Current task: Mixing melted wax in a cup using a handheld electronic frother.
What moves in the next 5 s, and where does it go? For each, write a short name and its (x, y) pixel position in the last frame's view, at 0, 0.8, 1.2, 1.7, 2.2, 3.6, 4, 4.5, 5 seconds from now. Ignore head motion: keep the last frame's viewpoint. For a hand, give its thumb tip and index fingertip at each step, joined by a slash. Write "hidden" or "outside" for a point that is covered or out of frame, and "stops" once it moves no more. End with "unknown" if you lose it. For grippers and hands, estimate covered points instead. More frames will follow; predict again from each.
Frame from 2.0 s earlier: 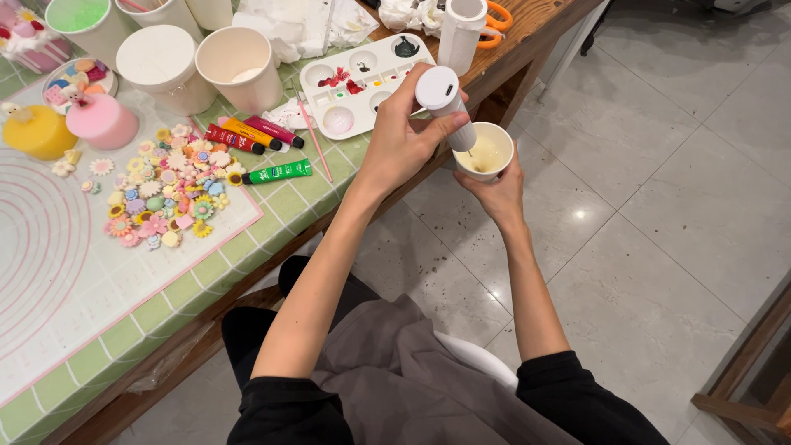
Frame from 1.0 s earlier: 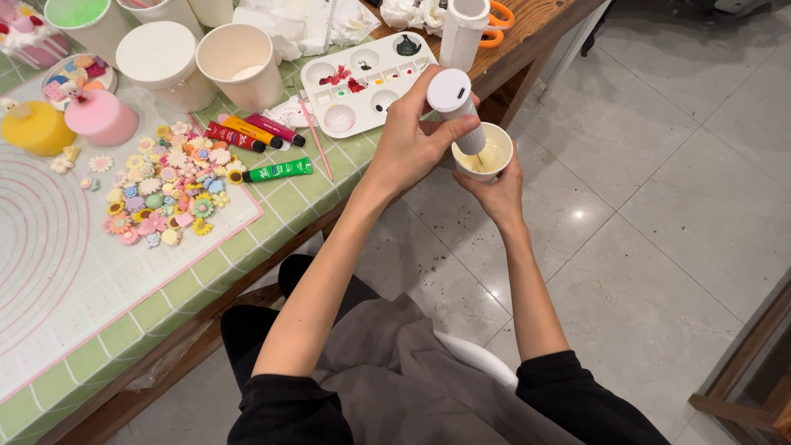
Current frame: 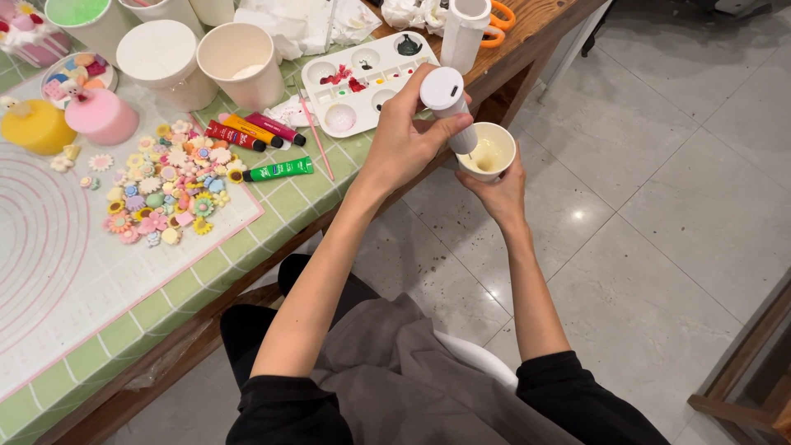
white handheld electric frother: (451, 110) (451, 109) (458, 112) (462, 111) (470, 110) (468, 106) (468, 105) (465, 106) (471, 108)
left hand: (469, 118)/(458, 88) (469, 117)/(457, 88) (474, 122)/(466, 91) (480, 122)/(470, 83) (494, 121)/(479, 84) (492, 116)/(477, 81) (493, 117)/(477, 81) (487, 118)/(473, 83) (493, 120)/(482, 83)

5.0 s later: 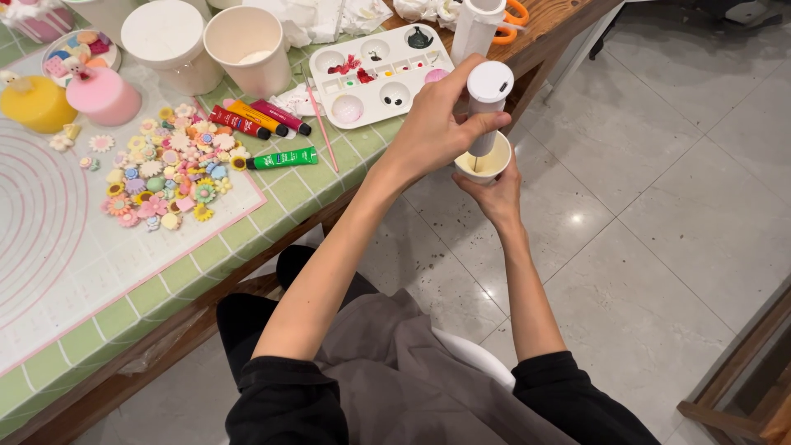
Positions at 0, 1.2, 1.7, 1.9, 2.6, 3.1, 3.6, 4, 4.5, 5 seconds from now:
white handheld electric frother: (487, 106) (473, 101) (464, 102) (464, 101) (464, 98) (480, 102) stops
left hand: (510, 119)/(500, 81) (496, 112)/(483, 72) (487, 111)/(476, 72) (486, 108)/(474, 70) (485, 105)/(475, 64) (502, 112)/(490, 77) (500, 110)/(488, 71) stops

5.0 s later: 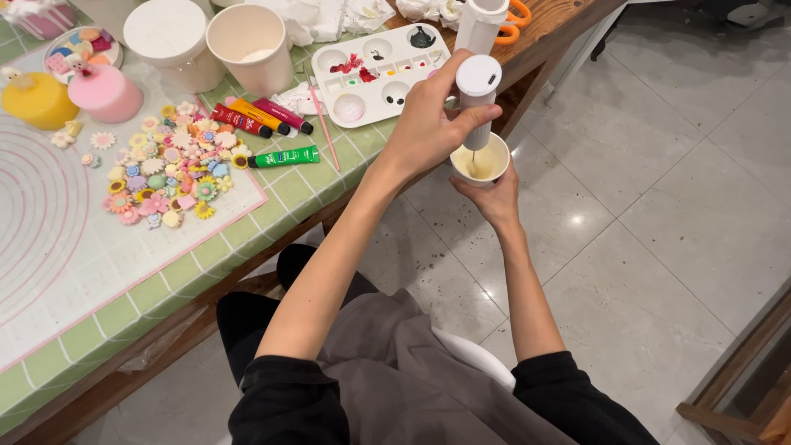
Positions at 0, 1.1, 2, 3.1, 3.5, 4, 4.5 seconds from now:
white handheld electric frother: (477, 101) (490, 109) (493, 114) (481, 107) stops
left hand: (501, 110)/(487, 71) (513, 123)/(502, 89) (515, 130)/(505, 95) (503, 120)/(492, 84) stops

